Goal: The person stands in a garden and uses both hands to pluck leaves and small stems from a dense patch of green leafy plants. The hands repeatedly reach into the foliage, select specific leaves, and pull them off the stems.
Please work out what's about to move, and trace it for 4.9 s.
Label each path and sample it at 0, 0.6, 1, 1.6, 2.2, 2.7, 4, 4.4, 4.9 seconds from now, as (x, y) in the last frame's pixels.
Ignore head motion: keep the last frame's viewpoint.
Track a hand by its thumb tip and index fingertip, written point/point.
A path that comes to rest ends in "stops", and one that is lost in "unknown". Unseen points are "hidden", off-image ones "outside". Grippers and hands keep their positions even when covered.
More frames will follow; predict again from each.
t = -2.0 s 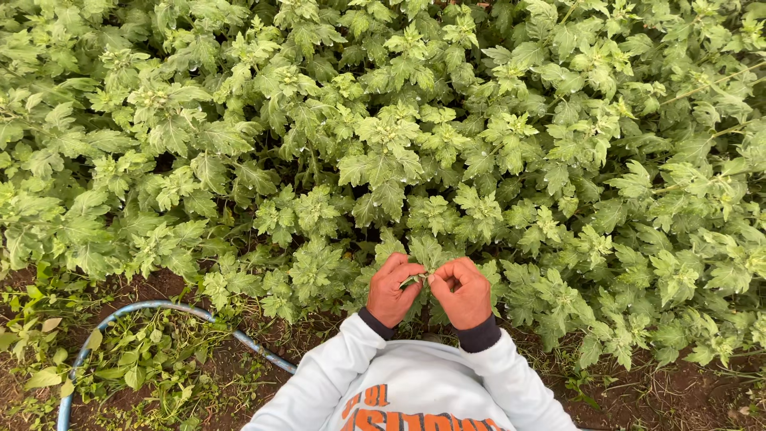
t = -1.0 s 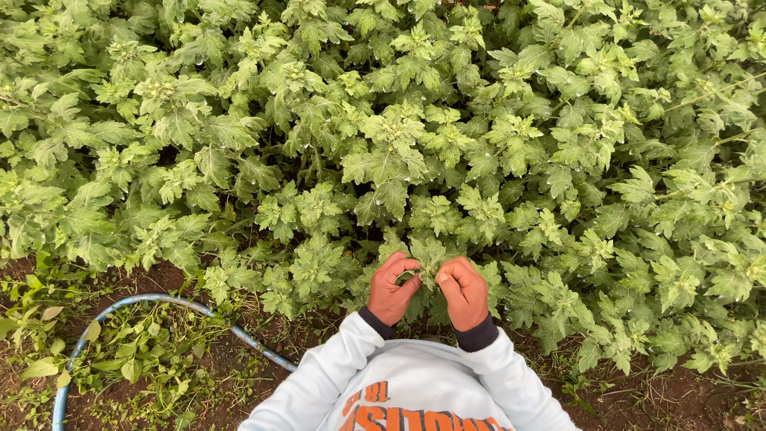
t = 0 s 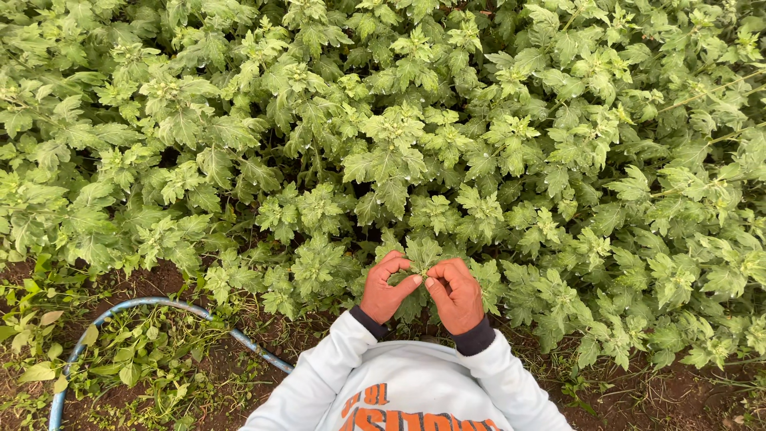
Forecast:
left hand: (420, 274)/(413, 272) (422, 279)/(410, 279) (422, 280)/(412, 283) (419, 278)/(411, 278) (418, 278)/(411, 278) (417, 285)/(410, 278) (423, 287)/(422, 287) (428, 287)/(425, 287) (429, 285)/(422, 288)
right hand: (432, 275)/(430, 280) (434, 279)/(431, 286) (432, 280)/(429, 289) (428, 281)/(425, 286) (430, 283)/(430, 287) (424, 286)/(429, 290) (429, 292)/(434, 287) (427, 289)/(429, 282) (436, 291)/(434, 287)

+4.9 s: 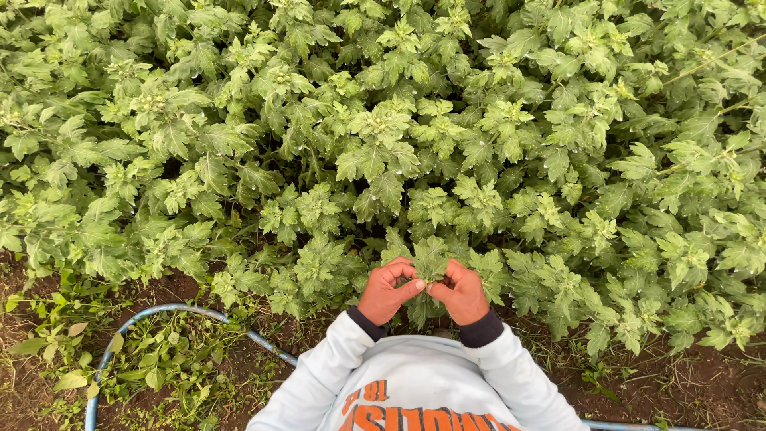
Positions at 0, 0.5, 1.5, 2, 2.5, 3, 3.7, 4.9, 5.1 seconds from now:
left hand: (424, 279)/(418, 283) (417, 275)/(415, 277) (423, 287)/(420, 283) (418, 284)/(415, 279) (417, 278)/(412, 276) (416, 275)/(410, 273) (418, 270)/(414, 276) (419, 269)/(419, 264) (420, 270)/(419, 264)
right hand: (435, 284)/(433, 280) (439, 275)/(434, 277) (427, 283)/(429, 287) (437, 276)/(428, 280) (429, 279)/(419, 280) (430, 283)/(428, 280) (430, 274)/(425, 271) (429, 269)/(425, 270) (427, 267)/(423, 269)

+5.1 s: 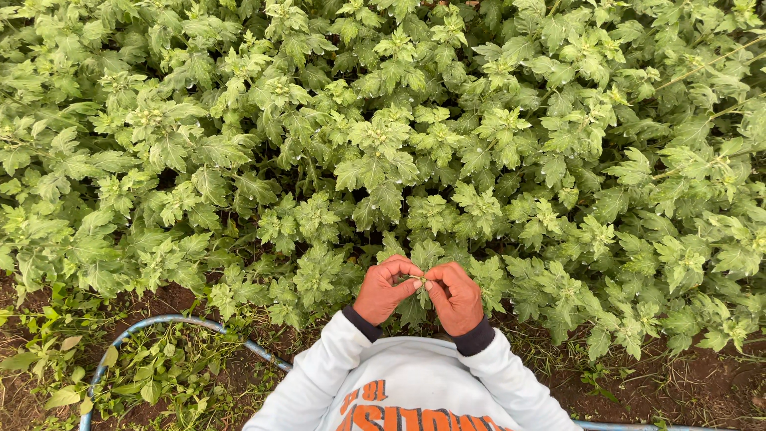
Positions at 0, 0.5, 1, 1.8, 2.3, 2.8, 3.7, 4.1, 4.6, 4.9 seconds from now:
green leafy shoot with broad leaves: (424, 277) (420, 277) (419, 278) (408, 271) (412, 233) (349, 225) (372, 217) (389, 227) stops
green leafy shoot with buds: (480, 207) (480, 207) (480, 207) (480, 207) (480, 207) (480, 207) (504, 127) (488, 140) (492, 174) (487, 179)
left hand: (423, 280)/(422, 274) (422, 283)/(420, 273) (418, 278)/(418, 272) (386, 269)/(389, 254) (454, 269)/(449, 260) (402, 204)/(372, 179) (416, 203)/(399, 181) (469, 171)/(467, 153) (488, 184)/(485, 173) (485, 190)/(483, 192)
right hand: (430, 276)/(427, 278) (428, 276)/(424, 278) (427, 277)/(423, 279) (421, 290)/(420, 267) (457, 243)/(454, 243) (490, 213)/(495, 203) (513, 147)/(525, 138) (504, 146)/(504, 143) (502, 185)/(503, 181) (489, 187)/(497, 181)

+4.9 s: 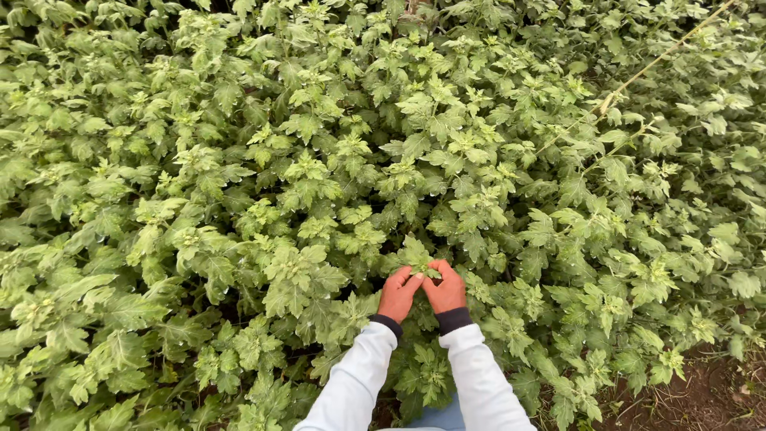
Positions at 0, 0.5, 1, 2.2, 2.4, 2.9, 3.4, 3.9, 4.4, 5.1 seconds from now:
green leafy shoot with buds: (420, 266) (411, 268) (404, 271) stops
left hand: (420, 277)/(420, 277) (401, 272)/(406, 266) (390, 274)/(399, 275) (400, 279)/(402, 279) (399, 280)/(403, 289) (399, 277)/(403, 281) stops
right hand: (421, 275)/(429, 267) (418, 284)/(424, 265) (418, 282)/(415, 272) (413, 280)/(412, 275) (414, 277)/(412, 273) (409, 280)/(409, 278) (403, 283)/(411, 276) (408, 283)/(409, 281) (407, 279)/(408, 279) (414, 281)/(411, 275)

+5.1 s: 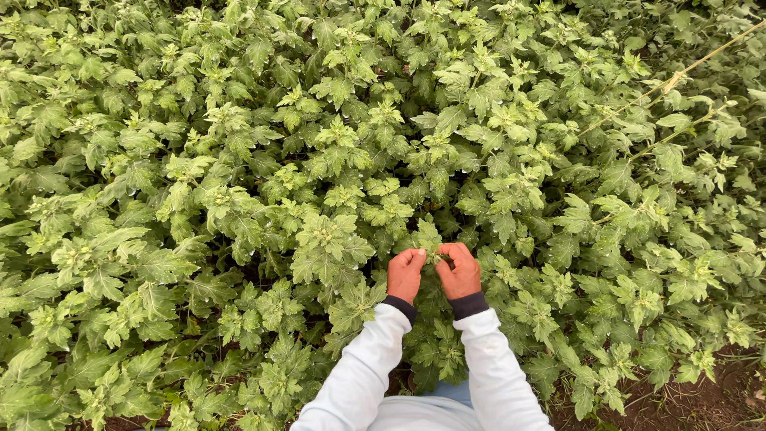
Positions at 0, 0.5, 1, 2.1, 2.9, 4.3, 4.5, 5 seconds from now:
left hand: (422, 254)/(427, 257) (434, 259)/(431, 254) (431, 260)/(430, 265) (419, 248)/(424, 255) (446, 253)/(444, 254) (444, 257)/(437, 261) stops
right hand: (440, 258)/(437, 252) (440, 256)/(440, 256) (440, 257)/(439, 255) (451, 252)/(447, 249) (451, 254)/(454, 248) stops

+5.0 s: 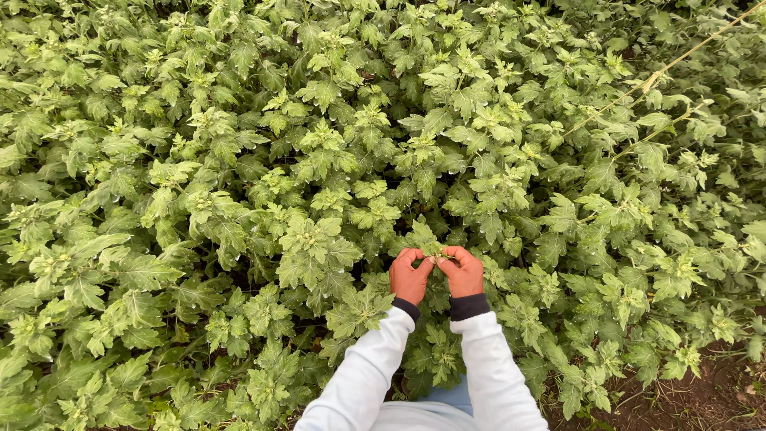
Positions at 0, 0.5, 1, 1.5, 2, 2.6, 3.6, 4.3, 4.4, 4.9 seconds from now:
green leafy shoot with buds: (432, 250) (432, 250) (432, 251) (427, 256) (429, 231) (431, 200) stops
small green leafy shoot: hidden hidden hidden hidden hidden (382, 240) (388, 253) stops
left hand: (432, 259)/(424, 263) (435, 258)/(424, 263) (430, 260)/(423, 265) (415, 257)/(412, 261) (364, 252)/(357, 245) (387, 250)/(381, 243) (386, 256)/(385, 256) stops
right hand: (440, 260)/(441, 254) (435, 260)/(440, 254) (441, 262)/(441, 254) (452, 264)/(450, 260) (403, 236)/(400, 221) (391, 243)/(390, 239) (397, 259)/(396, 254) (395, 259)/(394, 260) (395, 259)/(394, 262) (399, 258)/(400, 263)

